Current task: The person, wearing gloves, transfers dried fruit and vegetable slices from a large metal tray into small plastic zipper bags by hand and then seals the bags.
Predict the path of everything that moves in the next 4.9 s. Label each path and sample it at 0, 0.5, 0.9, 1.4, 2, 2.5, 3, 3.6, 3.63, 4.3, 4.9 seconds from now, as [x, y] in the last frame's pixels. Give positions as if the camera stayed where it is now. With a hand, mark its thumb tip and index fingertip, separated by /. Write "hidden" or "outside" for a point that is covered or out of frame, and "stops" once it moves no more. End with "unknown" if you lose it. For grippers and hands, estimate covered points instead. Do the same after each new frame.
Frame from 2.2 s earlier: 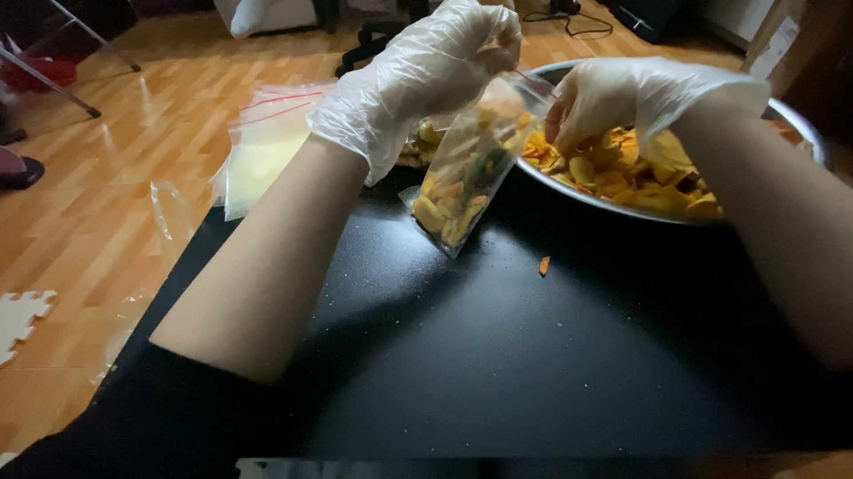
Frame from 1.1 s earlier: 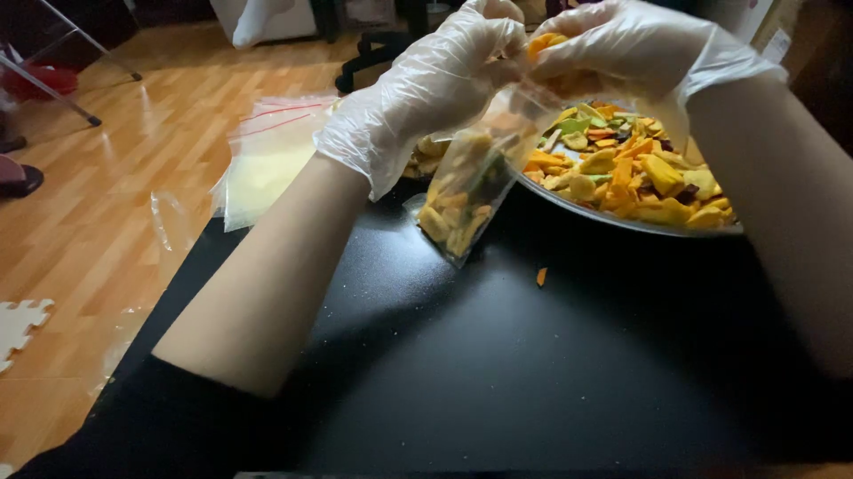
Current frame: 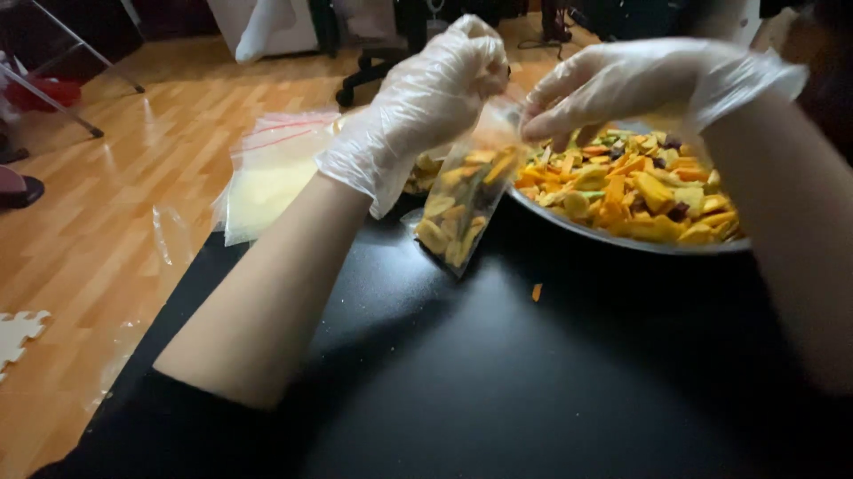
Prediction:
clear zipper bag of dried slices: [471, 190] [492, 170] [484, 168] [487, 208] [484, 204] [481, 208] [479, 204] [488, 192] stops
left hand: [496, 83]/[496, 88] [473, 109]/[465, 106] [456, 101]/[455, 102] [452, 136]/[443, 139] [447, 129]/[461, 107] [485, 132]/[496, 111] [492, 123]/[504, 107] [438, 137]/[441, 137] [439, 134]/[442, 134] [443, 117]/[447, 127] [467, 100]/[467, 113]
right hand: [526, 130]/[516, 133] [541, 96]/[526, 84] [544, 111]/[535, 109] [527, 144]/[529, 151] [525, 125]/[514, 116] [517, 136]/[507, 123] [524, 130]/[527, 141] [531, 112]/[530, 127] [531, 112]/[532, 127] [520, 112]/[522, 129] [520, 125]/[520, 139]

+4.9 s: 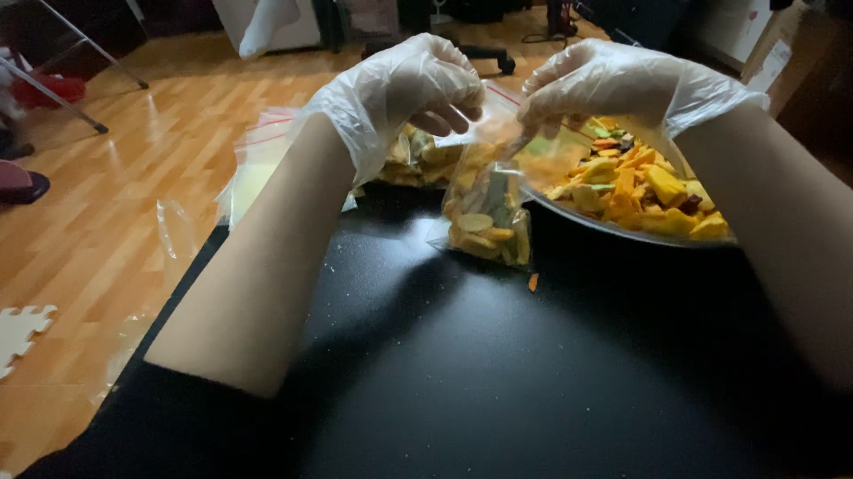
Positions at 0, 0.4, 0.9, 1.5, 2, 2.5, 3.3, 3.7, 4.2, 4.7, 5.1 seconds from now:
left hand: [475, 92]/[475, 105] [489, 101]/[494, 87] [493, 106]/[494, 101] [473, 98]/[465, 87] [479, 103]/[482, 103] [516, 112]/[524, 107] [520, 107]/[520, 109] [517, 110]/[516, 96] [496, 111]/[506, 94] [492, 106]/[497, 106] [472, 118]/[477, 123]
right hand: [529, 118]/[529, 132] [521, 104]/[518, 113] [523, 117]/[524, 122] [539, 118]/[541, 117] [546, 117]/[549, 125] [541, 114]/[539, 116] [542, 104]/[537, 114] [535, 103]/[530, 107] [537, 104]/[538, 115] [538, 99]/[533, 116] [525, 110]/[521, 112]

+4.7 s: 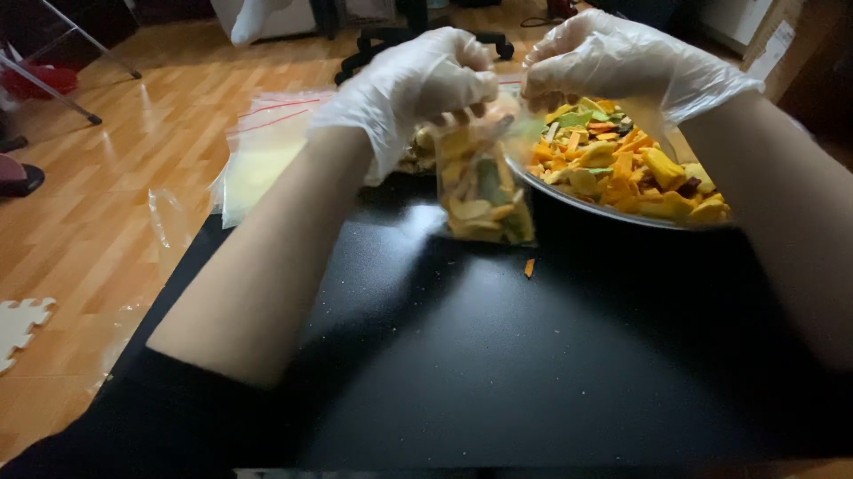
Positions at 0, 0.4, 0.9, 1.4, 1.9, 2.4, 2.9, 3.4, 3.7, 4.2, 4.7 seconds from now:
clear zipper bag of dried slices: [482, 168] [485, 146] [490, 157] [492, 151] [497, 146] [449, 56] hidden hidden hidden outside [495, 24]
left hand: [487, 90]/[492, 90] [467, 103]/[472, 108] [477, 100]/[477, 105] [494, 104]/[491, 105] [469, 106]/[474, 112] [474, 155]/[475, 138] [450, 105]/[443, 128] [427, 118]/[415, 126] outside [424, 27]/[431, 30] [451, 78]/[441, 79]
right hand: [534, 82]/[528, 101] [520, 94]/[516, 96] [502, 111]/[500, 114] [488, 103]/[484, 106] [490, 91]/[483, 93] [477, 81]/[483, 81] [476, 122]/[478, 132] [480, 115]/[489, 120] [523, 124]/[541, 106] [511, 145]/[546, 117] [511, 143]/[551, 113]

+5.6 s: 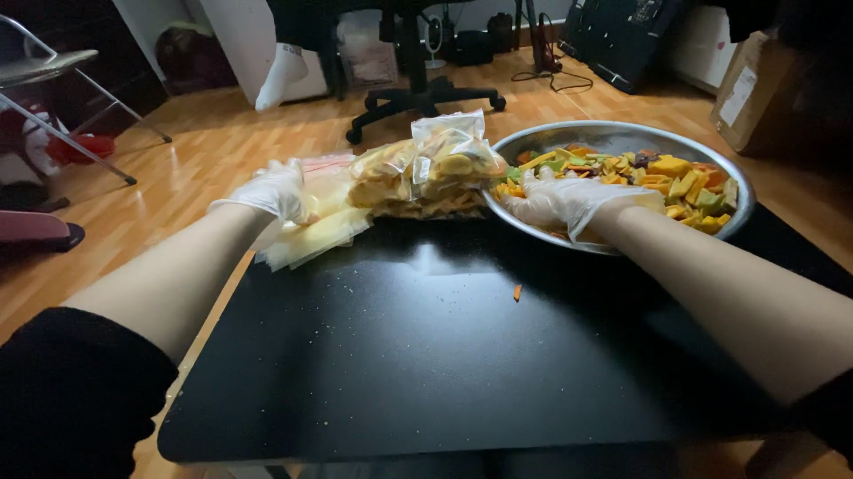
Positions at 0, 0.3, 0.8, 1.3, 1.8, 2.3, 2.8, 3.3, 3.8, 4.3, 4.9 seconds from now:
clear zipper bag with red strip: [315, 202] [318, 204] [266, 168] [412, 208] [472, 210] [479, 215] [479, 217] [459, 211] [466, 209] [463, 205] [479, 207]
left hand: [317, 227]/[310, 208] [316, 219]/[313, 211] [242, 137]/[253, 132] [455, 175]/[454, 169] [484, 138]/[483, 157] [494, 167]/[496, 171] [505, 167]/[510, 170] [516, 176]/[504, 169] [487, 184]/[473, 166] [522, 263]/[497, 182] [517, 234]/[498, 172]
right hand: [488, 198]/[527, 169] [485, 195]/[526, 169] [486, 193]/[526, 170] [493, 195]/[523, 172] [503, 162]/[502, 170] [504, 173]/[509, 178] [502, 176]/[507, 180] [490, 172]/[497, 187] [477, 109]/[478, 169] [480, 109]/[459, 171] [604, 164]/[607, 184]

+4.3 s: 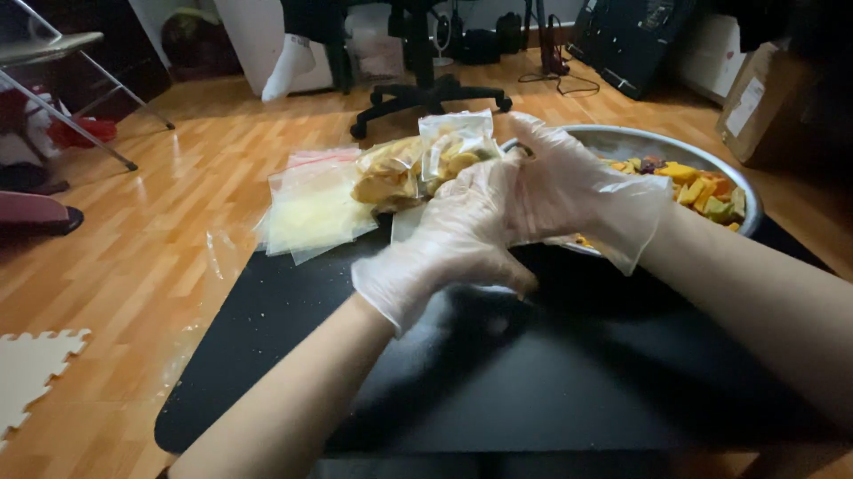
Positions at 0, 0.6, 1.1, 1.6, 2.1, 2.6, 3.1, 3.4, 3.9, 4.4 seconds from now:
clear zipper bag with red strip: [473, 210] [489, 213] [496, 215] [482, 204] [471, 195] [476, 195] [480, 201] [483, 200] stops
left hand: [533, 273]/[508, 187] [528, 243]/[509, 177] [535, 248]/[511, 187] [537, 239]/[507, 178] [512, 217]/[484, 162] [519, 221]/[492, 170] [528, 222]/[490, 170] [534, 226]/[496, 173] [540, 227]/[503, 174] [546, 227]/[507, 174]
right hand: [496, 111]/[471, 175] [617, 173]/[619, 193] [615, 199]/[600, 158] [602, 181]/[597, 152] [566, 167]/[573, 155] [514, 125]/[515, 150] [545, 167]/[554, 156] [565, 163]/[564, 156] [557, 154]/[566, 142] [568, 183]/[573, 174]

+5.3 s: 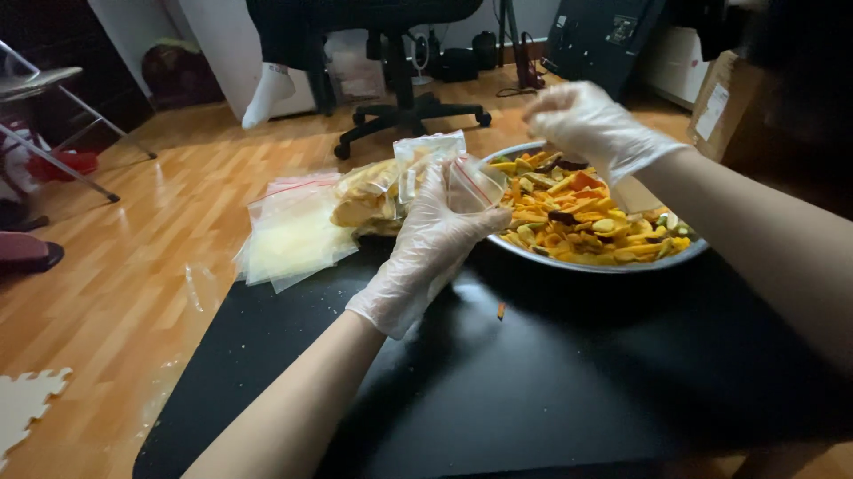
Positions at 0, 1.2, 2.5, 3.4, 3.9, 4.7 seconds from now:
handful of yellow dried slices: hidden hidden [527, 212] [479, 173] [474, 204] hidden
left hand: [507, 209]/[473, 165] [507, 226]/[464, 173] [502, 220]/[461, 170] [500, 226]/[458, 178] [488, 234]/[452, 184] [499, 239]/[458, 192]
right hand: [526, 125]/[520, 122] [528, 189]/[509, 181] [527, 218]/[518, 207] [468, 167]/[465, 163] [454, 167]/[454, 173] [530, 252]/[526, 236]

